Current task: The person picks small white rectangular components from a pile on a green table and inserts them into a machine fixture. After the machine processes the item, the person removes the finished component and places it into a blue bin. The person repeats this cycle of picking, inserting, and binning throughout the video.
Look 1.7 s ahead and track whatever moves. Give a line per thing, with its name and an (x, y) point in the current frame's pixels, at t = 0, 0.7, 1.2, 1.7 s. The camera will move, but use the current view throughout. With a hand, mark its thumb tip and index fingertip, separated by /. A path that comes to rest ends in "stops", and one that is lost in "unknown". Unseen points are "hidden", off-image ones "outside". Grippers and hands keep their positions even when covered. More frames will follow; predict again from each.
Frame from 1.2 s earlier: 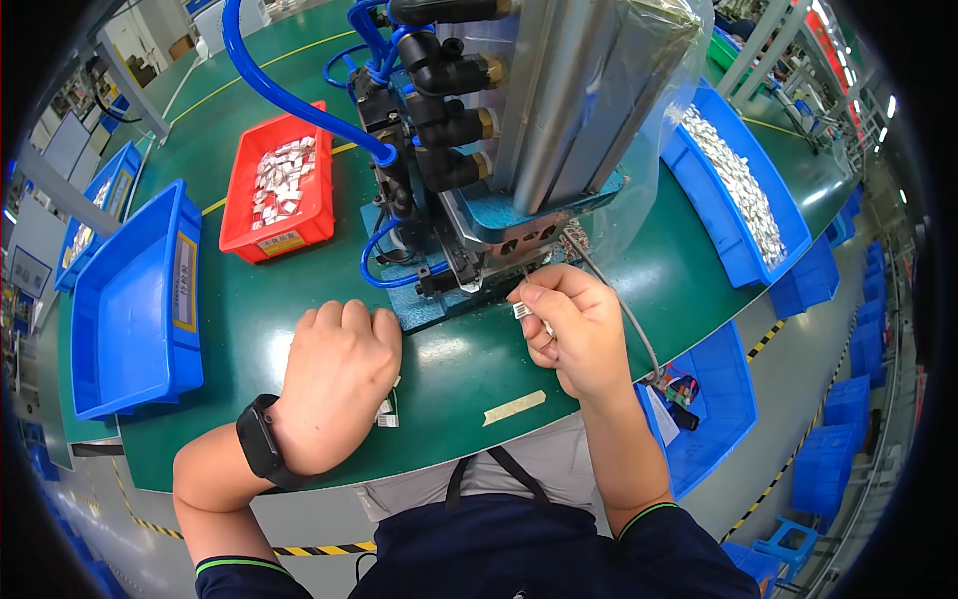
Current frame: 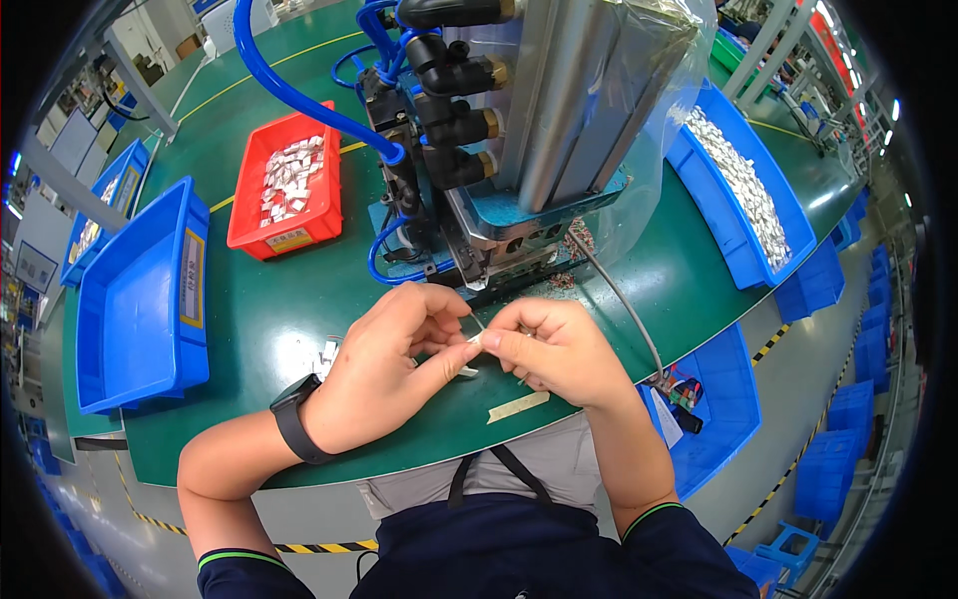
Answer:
small white rectangular component: (477, 340) (529, 307) (525, 284) (523, 281)
left hand: (467, 349)/(460, 314) (487, 395)/(491, 378) (482, 412)/(495, 397) (483, 410)/(494, 397)
right hand: (485, 338)/(483, 346) (541, 298)/(539, 305) (539, 274)/(537, 287) (536, 273)/(538, 286)

